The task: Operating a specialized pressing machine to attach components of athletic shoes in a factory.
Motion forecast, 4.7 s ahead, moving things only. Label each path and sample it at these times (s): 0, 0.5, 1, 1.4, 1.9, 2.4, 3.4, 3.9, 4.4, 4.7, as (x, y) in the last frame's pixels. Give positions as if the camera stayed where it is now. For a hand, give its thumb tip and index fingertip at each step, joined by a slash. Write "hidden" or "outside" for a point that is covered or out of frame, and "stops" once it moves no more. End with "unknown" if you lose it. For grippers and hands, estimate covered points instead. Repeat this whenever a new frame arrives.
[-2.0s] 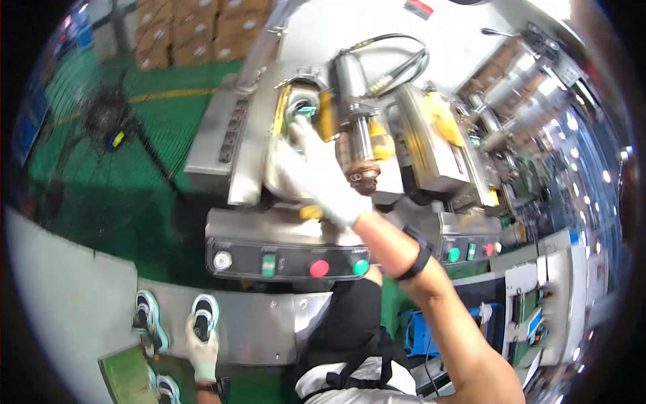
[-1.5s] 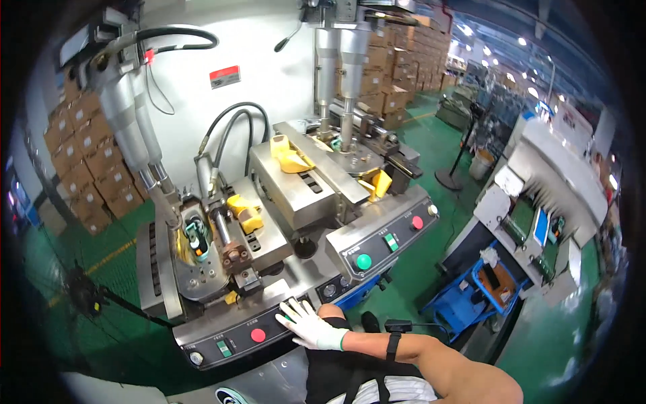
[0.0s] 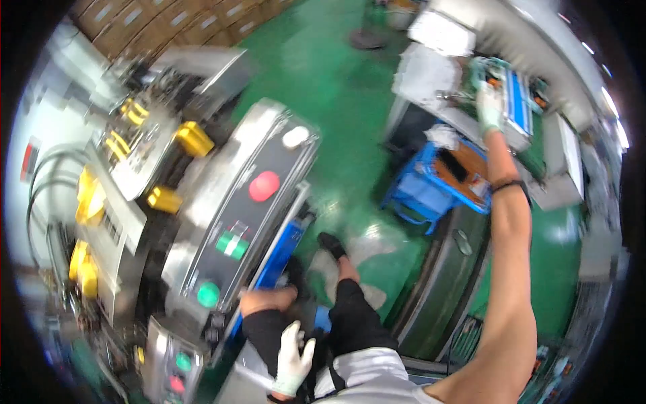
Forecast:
black and mint sneaker: (491, 76) hidden hidden hidden (494, 58) stops
black and mint sneaker: outside outside outside outside outside (239, 402) (335, 282) (275, 232) (160, 151) (152, 154)
black and mint sneaker: hidden hidden hidden hidden (145, 163) (145, 163) (157, 149) (136, 275) (248, 388) (254, 385)
left hand: (314, 343)/(300, 324) outside outside outside outside (221, 375)/(214, 369) (143, 145)/(144, 134) (123, 302)/(109, 280) (244, 397)/(238, 388) (253, 392)/(243, 384)
right hand: (488, 88)/(498, 95) (255, 327)/(246, 312) (237, 348)/(230, 337) (241, 365)/(235, 353) (253, 399)/(240, 387) (238, 388)/(228, 367) (365, 304)/(350, 299) (313, 244)/(316, 240) (168, 141)/(178, 126) (167, 150)/(175, 134)

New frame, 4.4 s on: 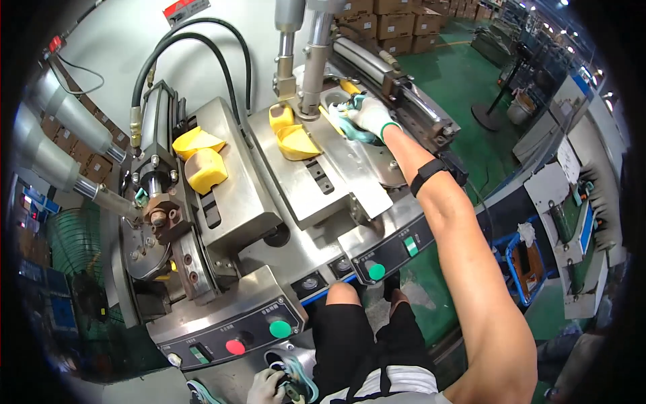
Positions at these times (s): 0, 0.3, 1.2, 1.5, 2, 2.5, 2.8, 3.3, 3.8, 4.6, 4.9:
black and mint sneaker: (350, 119) (333, 115) (438, 174) (438, 174) hidden hidden hidden hidden hidden hidden hidden
water bottle with purple label: hidden hidden hidden hidden hidden outside outside (477, 369) (489, 337) (471, 314) (476, 304)
left hand: (282, 384)/(282, 373) (279, 380)/(272, 368) (273, 358)/(271, 352) (282, 356)/(279, 349) (299, 366)/(294, 356) (381, 373)/(389, 361) (430, 400)/(441, 376) (433, 370)/(437, 349) (431, 361)/(444, 334) (431, 333)/(437, 305) (440, 324)/(445, 304)
right hand: (351, 115)/(362, 108) (335, 120)/(347, 112) (355, 308)/(377, 276) (436, 356)/(434, 354) outside outside outside/(459, 386) (442, 383)/(462, 358) (471, 348)/(476, 335) (479, 314)/(470, 302) (480, 315)/(470, 292)

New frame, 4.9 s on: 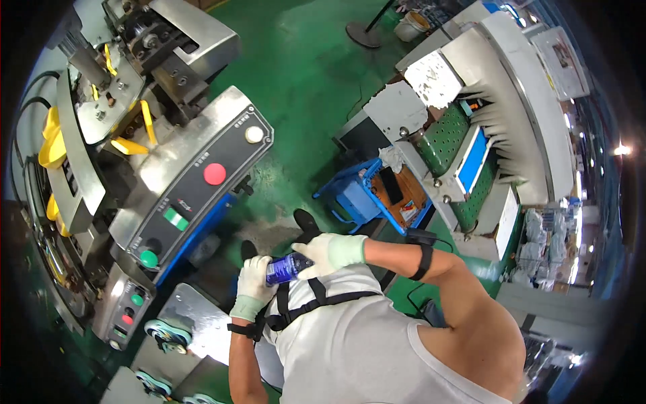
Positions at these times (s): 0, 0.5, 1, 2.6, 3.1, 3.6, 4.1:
water bottle with purple label: (288, 268) (317, 239) (307, 202) (333, 161) hidden hidden hidden
left hand: (274, 280)/(271, 261) (309, 268)/(287, 257) (285, 344)/(265, 356) (297, 375)/(290, 380) (287, 340)/(265, 348) (220, 400)/outside (216, 393)/(216, 394)
right hand: (305, 276)/(297, 245) (336, 237)/(328, 215) (318, 198)/(318, 183) (327, 163)/(326, 150) (316, 202)/(314, 191) (321, 211)/(323, 204) (207, 335)/(204, 319)

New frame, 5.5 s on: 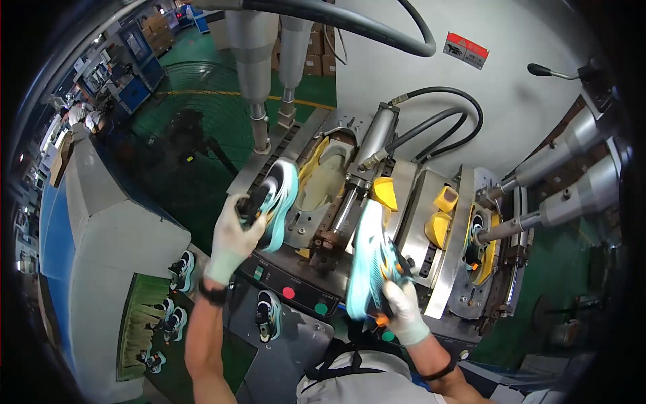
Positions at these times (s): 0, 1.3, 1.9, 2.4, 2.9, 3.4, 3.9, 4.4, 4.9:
black and mint sneaker: (273, 204) (261, 362) (245, 361) outside outside outside stops
black and mint sneaker: (268, 315) (268, 315) (274, 345) outside outside hidden hidden hidden hidden
black and mint sneaker: (373, 263) (286, 209) hidden hidden hidden hidden hidden hidden hidden
black and mint sneaker: (155, 362) (155, 362) (155, 362) (155, 362) (155, 362) (155, 362) (155, 362) (162, 369) (242, 385)
left hand: (261, 219)/(246, 200) (275, 371)/(258, 368) (247, 370)/(241, 364) outside outside (415, 403)/(417, 397) (227, 386)/(217, 386) (165, 369)/(159, 366) (256, 389)/(254, 385)
right hand: (380, 282)/(374, 259) (307, 314)/(301, 287) (276, 352)/(290, 340) outside unknown

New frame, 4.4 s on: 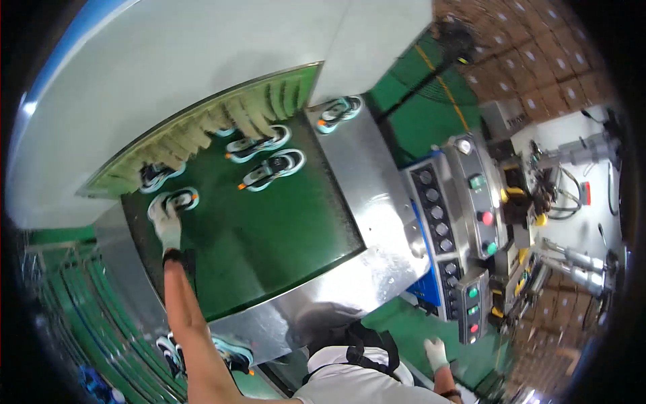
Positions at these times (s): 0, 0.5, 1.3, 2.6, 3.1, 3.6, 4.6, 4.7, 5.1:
black and mint sneaker: (523, 275) (523, 275) (514, 262) (393, 254) (400, 258) stops
black and mint sneaker: (177, 202) (403, 292) (498, 360) (513, 269) (534, 275) stops
black and mint sneaker: (273, 170) (273, 170) (273, 170) (273, 170) (273, 170) (268, 175) (494, 299) (505, 299) (538, 286)
left hand: (171, 202)/(164, 194) (390, 299)/(396, 292) (514, 266)/(517, 253) (377, 268)/(371, 248) (381, 261)/(372, 245) (265, 184)/(261, 166) (508, 265)/(515, 248) (518, 247)/(522, 230) (524, 206)/(525, 186)
right hand: (425, 340)/(427, 339) (370, 308)/(379, 283) (483, 369)/(477, 358) (510, 260)/(508, 264) (461, 290)/(480, 280) (405, 360)/(414, 360) (501, 302)/(486, 285) (509, 311)/(498, 286) (534, 307)/(528, 279)

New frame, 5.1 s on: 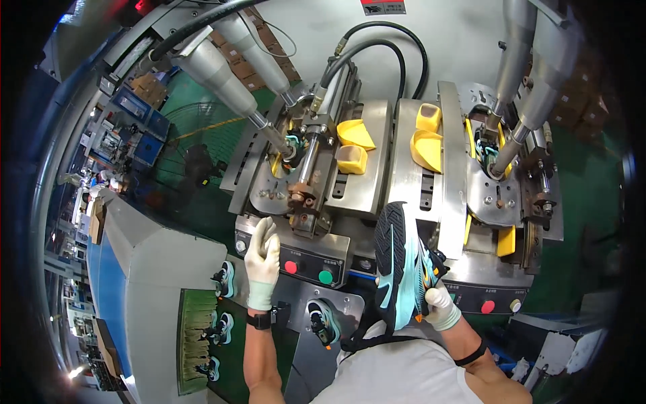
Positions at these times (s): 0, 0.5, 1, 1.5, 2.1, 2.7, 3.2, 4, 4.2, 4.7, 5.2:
black and mint sneaker: (323, 322) (323, 322) (323, 322) (323, 322) (323, 322) (323, 322) (326, 313) (470, 402) hidden hidden hidden
black and mint sneaker: (291, 147) (291, 147) (306, 151) (261, 179) (265, 341) (291, 350) (293, 344) outside outside hidden hidden
black and mint sneaker: (404, 266) (387, 261) (406, 261) (346, 229) (323, 141) (286, 176) (286, 176) hidden hidden hidden hidden
left hand: (274, 238)/(263, 220) (283, 189)/(269, 174) (310, 169)/(300, 158) (267, 190)/(269, 187) (280, 355)/(270, 354) (322, 356)/(307, 355) (321, 356)/(306, 351) (432, 390)/(446, 373) outside/(520, 390) (544, 398)/(559, 385) (283, 342)/(280, 338)
right hand: (430, 297)/(396, 259) (406, 290)/(390, 263) (415, 297)/(416, 264) (356, 246)/(360, 225) (316, 154)/(333, 143) (325, 270)/(316, 239) (331, 329)/(340, 310) outside/(470, 394) outside unknown

